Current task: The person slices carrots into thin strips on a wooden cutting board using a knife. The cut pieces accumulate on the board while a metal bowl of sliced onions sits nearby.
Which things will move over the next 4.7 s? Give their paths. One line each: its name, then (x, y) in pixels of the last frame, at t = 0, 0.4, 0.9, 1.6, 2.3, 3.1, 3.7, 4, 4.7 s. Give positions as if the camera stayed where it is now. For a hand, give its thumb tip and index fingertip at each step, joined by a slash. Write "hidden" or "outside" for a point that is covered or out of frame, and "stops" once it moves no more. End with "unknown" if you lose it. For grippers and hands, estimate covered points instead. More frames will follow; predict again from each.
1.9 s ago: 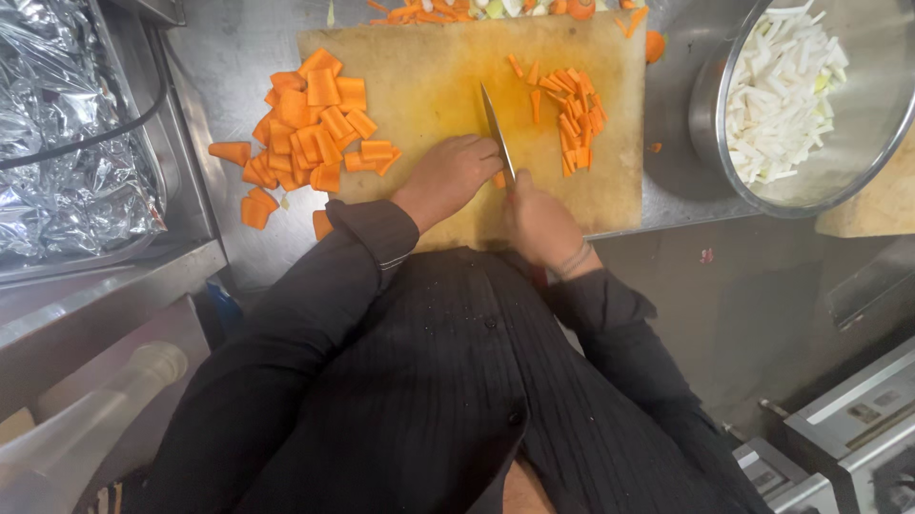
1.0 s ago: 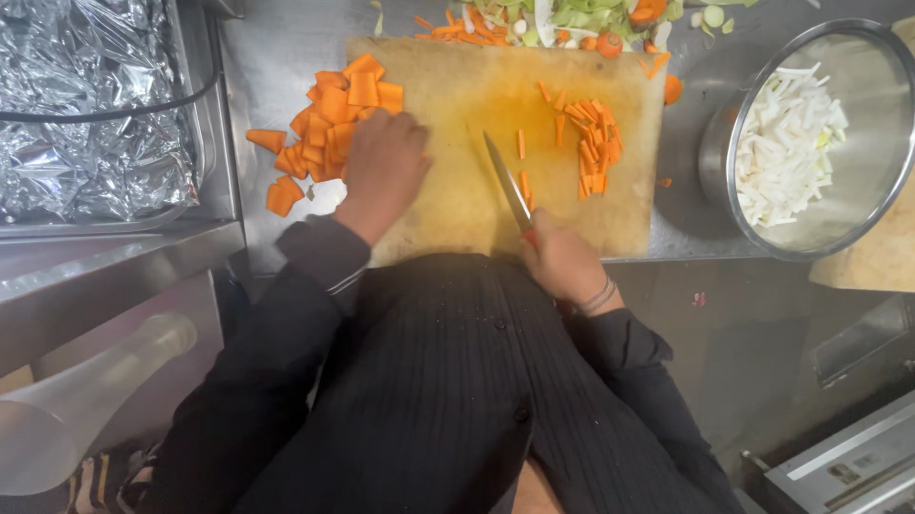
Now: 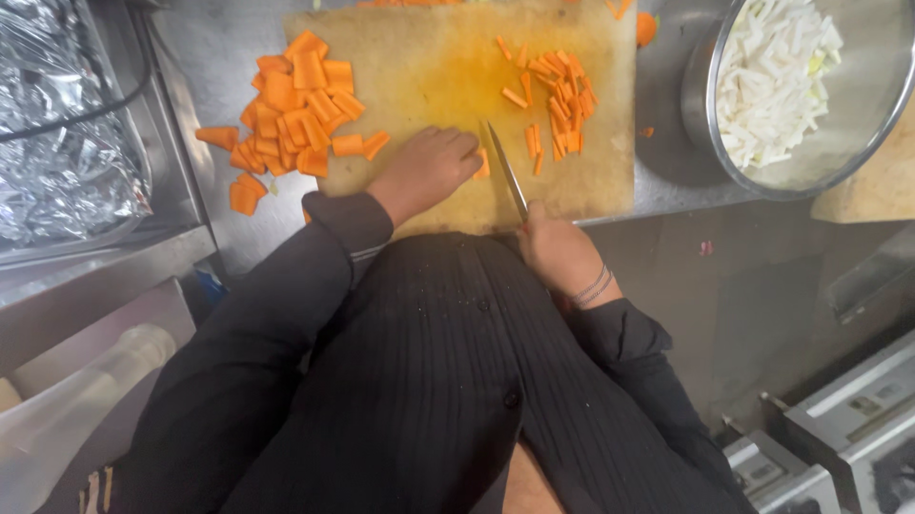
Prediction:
red-handled kitchen knife: (516, 190) (496, 165) (503, 194) (514, 171) (522, 171) (518, 181) (505, 162) (498, 173) (519, 177)
narrow carrot slice: (375, 144) (375, 144) (375, 144) (392, 146) (408, 148) (489, 167) (487, 171) (484, 167) hidden
left hand: (466, 173)/(470, 167) (465, 163)/(478, 155) (462, 164)/(473, 157) (383, 161)/(388, 155) (387, 157)/(391, 153) (473, 165)/(476, 166) (472, 168)/(479, 162) (471, 167)/(479, 159) (343, 163)/(348, 150)
right hand: (521, 229)/(534, 224) (499, 206)/(512, 197) (508, 234)/(521, 223) (511, 211)/(527, 199) (521, 208)/(541, 198) (524, 222)/(536, 211) (514, 204)/(528, 190) (504, 213)/(516, 199) (524, 216)/(539, 204)

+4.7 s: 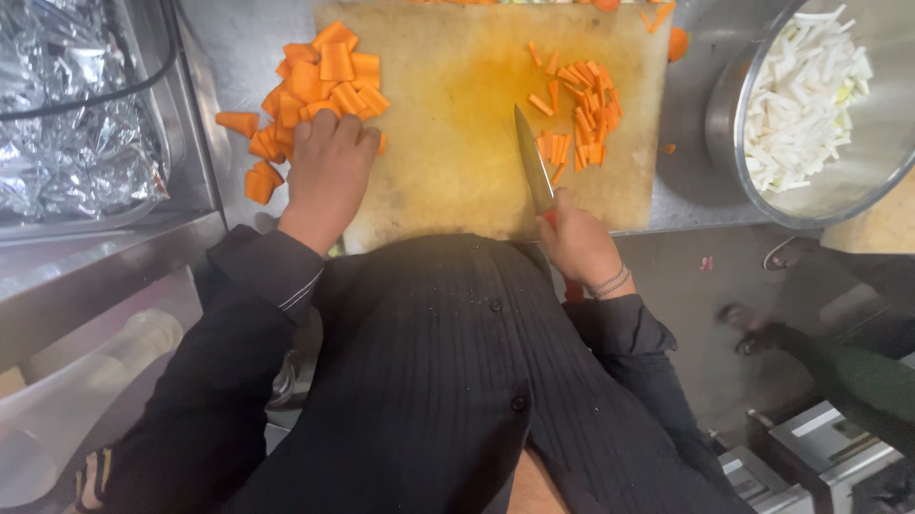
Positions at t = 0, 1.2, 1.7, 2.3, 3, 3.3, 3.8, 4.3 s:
red-handled kitchen knife: (539, 180) (516, 196) (503, 169) (477, 135) (513, 181) (528, 176) (520, 178) (510, 165)
flat carrot slice: (379, 144) (489, 167) (489, 165) hidden hidden hidden hidden hidden
flat carrot slice: hidden hidden hidden hidden (412, 66) (489, 153) stops
left hand: (366, 152)/(372, 140) (477, 163)/(486, 159) (470, 161)/(485, 152) (445, 144)/(454, 133) (410, 81)/(415, 54) (482, 174)/(497, 164) (472, 151)/(481, 147) (474, 152)/(487, 146)
right hand: (541, 219)/(557, 208) (525, 231)/(536, 218) (511, 206)/(523, 191) (488, 170)/(499, 157) (518, 214)/(530, 195) (530, 214)/(546, 197) (531, 216)/(539, 207) (514, 201)/(523, 191)

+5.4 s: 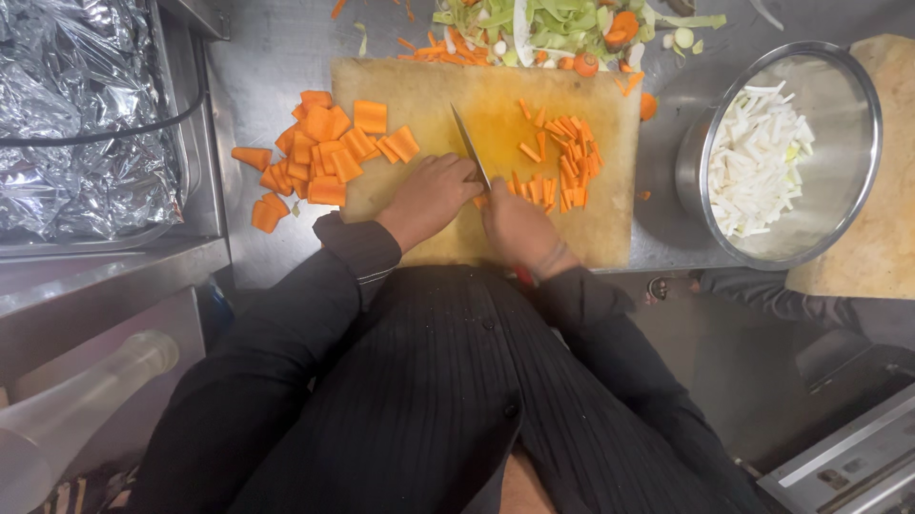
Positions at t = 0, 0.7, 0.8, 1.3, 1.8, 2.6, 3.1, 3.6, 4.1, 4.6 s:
red-handled kitchen knife: (480, 168) (474, 168) (471, 165) (475, 191) (496, 208) (509, 218) (490, 201) (481, 193) (484, 198) (452, 144)
flat carrot slice: (405, 141) (405, 141) (405, 141) (405, 141) (413, 145) (478, 192) (476, 197) (467, 183) (469, 180) hidden
left hand: (467, 199)/(476, 194) (458, 200)/(464, 196) (457, 202)/(464, 197) (454, 202)/(461, 196) (412, 158)/(412, 118) (463, 193)/(470, 189) (463, 194)/(468, 187) (448, 181)/(455, 175) (448, 182)/(450, 177) (438, 179)/(442, 174)
right hand: (486, 209)/(497, 199) (481, 208)/(494, 200) (480, 202)/(494, 193) (481, 224)/(494, 215) (503, 243)/(511, 221) (518, 259)/(530, 241) (500, 238)/(514, 226) (485, 227)/(499, 215) (489, 230)/(505, 217) (455, 170)/(475, 161)

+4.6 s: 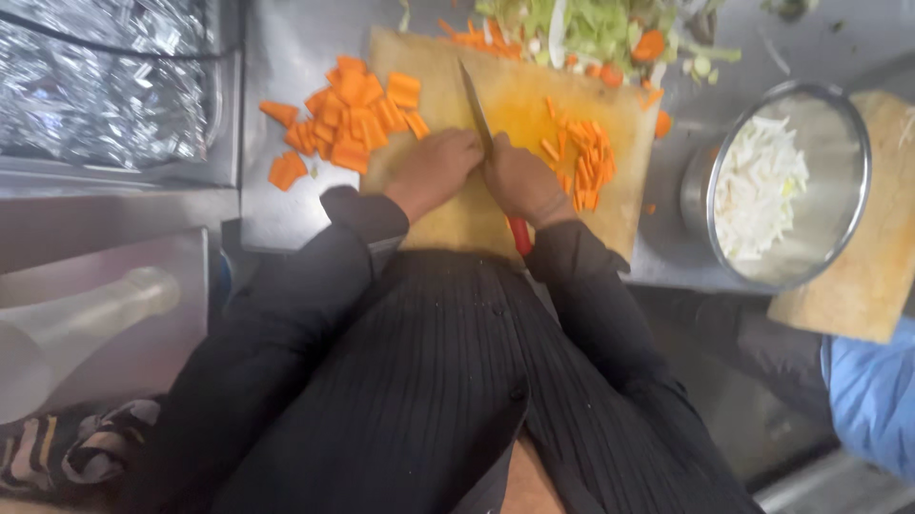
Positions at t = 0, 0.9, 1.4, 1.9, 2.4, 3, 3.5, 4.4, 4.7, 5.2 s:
red-handled kitchen knife: (485, 134) (541, 214) (527, 228) (517, 214) (509, 212) (500, 199) (493, 201) (541, 216) (534, 223) (515, 182)
wide carrot slice: (403, 90) (502, 204) (503, 204) (502, 204) (496, 207) (496, 205) hidden hidden hidden hidden
narrow carrot slice: (417, 124) (417, 124) (417, 124) (417, 124) (417, 124) (417, 124) (451, 154) (511, 207) stops
left hand: (470, 164)/(474, 160) (501, 214)/(506, 193) (494, 213)/(505, 197) (493, 210)/(496, 199) (488, 201)/(492, 199) (483, 202)/(491, 195) (431, 135)/(435, 135) (502, 217)/(505, 205) (502, 195)/(509, 193) (501, 198)/(507, 193)
right hand: (485, 160)/(504, 154) (543, 252)/(557, 236) (532, 265)/(544, 254) (521, 247)/(534, 236) (513, 247)/(524, 236) (502, 237)/(515, 225) (499, 236)/(512, 220) (543, 253)/(557, 240) (538, 257)/(550, 247) (515, 221)/(528, 213)

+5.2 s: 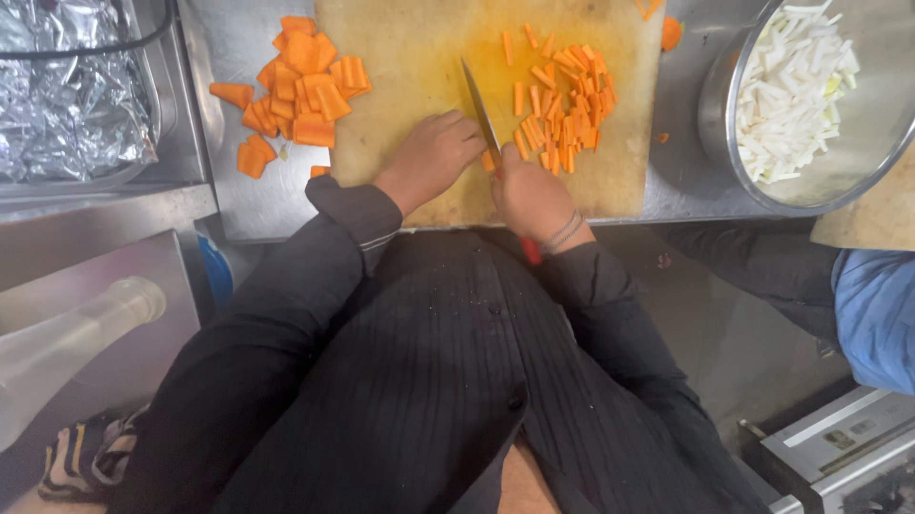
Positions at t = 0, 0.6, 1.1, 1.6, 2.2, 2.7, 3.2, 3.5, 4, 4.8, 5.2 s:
red-handled kitchen knife: (490, 136) (477, 126) (510, 160) (518, 167) (491, 171) (489, 170) (483, 168) (468, 124) (495, 164) (494, 180) (488, 181)
flat carrot slice: (355, 73) (355, 73) (357, 72) (475, 161) (469, 151) (470, 154) hidden hidden hidden hidden hidden
flat carrot slice: hidden hidden hidden hidden hidden hidden hidden hidden (303, 31) (449, 137) (451, 149)
left hand: (473, 157)/(480, 150) (459, 148)/(464, 134) (355, 84)/(358, 42) (467, 171)/(470, 155) (458, 149)/(471, 144) (454, 152)/(466, 143) (450, 157)/(459, 147) (448, 156)/(460, 145) (311, 48)/(303, 13) (435, 138)/(442, 130) (435, 145)/(446, 138)
right hand: (494, 181)/(508, 170) (486, 168)/(500, 159) (512, 193)/(529, 171) (514, 201)/(528, 189) (495, 207)/(509, 196) (497, 209)/(508, 196) (489, 210)/(505, 198) (478, 158)/(490, 151) (498, 201)/(514, 187) (500, 218)/(511, 200) (498, 216)/(512, 206)

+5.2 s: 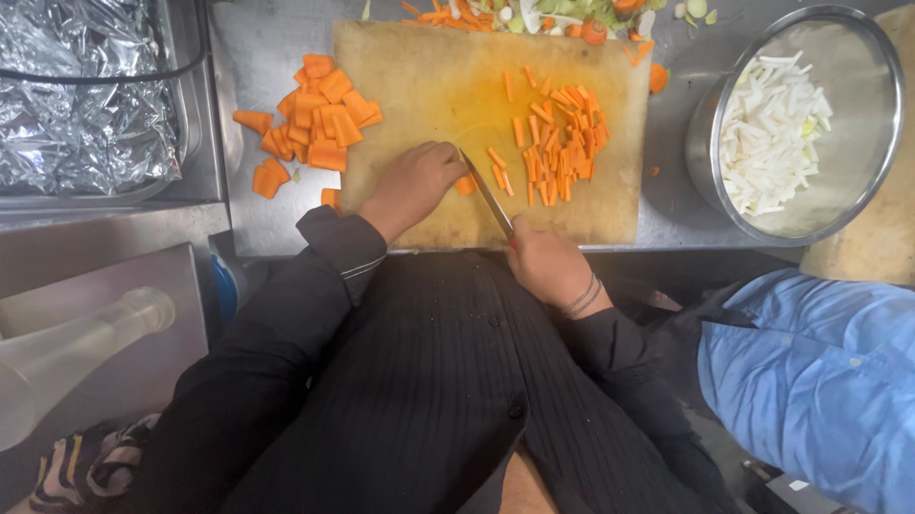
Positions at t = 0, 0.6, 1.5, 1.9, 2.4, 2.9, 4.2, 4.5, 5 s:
red-handled kitchen knife: (499, 214) (481, 191) (470, 187) (451, 154) (515, 175) (518, 196) (495, 194) (486, 181) (475, 193)
flat carrot slice: hidden hidden hidden hidden (365, 110) (489, 179) (482, 185) (478, 185) hidden
left hand: (449, 180)/(460, 174) (447, 181)/(456, 173) (443, 182)/(446, 177) (437, 183)/(440, 176) (369, 120)/(367, 84) (486, 190)/(484, 177) (476, 184)/(474, 179) (474, 182)/(473, 177) (405, 146)/(406, 136)
right hand: (509, 247)/(523, 237) (494, 230)/(506, 216) (482, 223)/(496, 212) (462, 197)/(477, 180) (515, 211)/(530, 195) (520, 235)/(532, 225) (501, 231)/(516, 217) (491, 221)/(505, 207) (487, 231)/(499, 212)

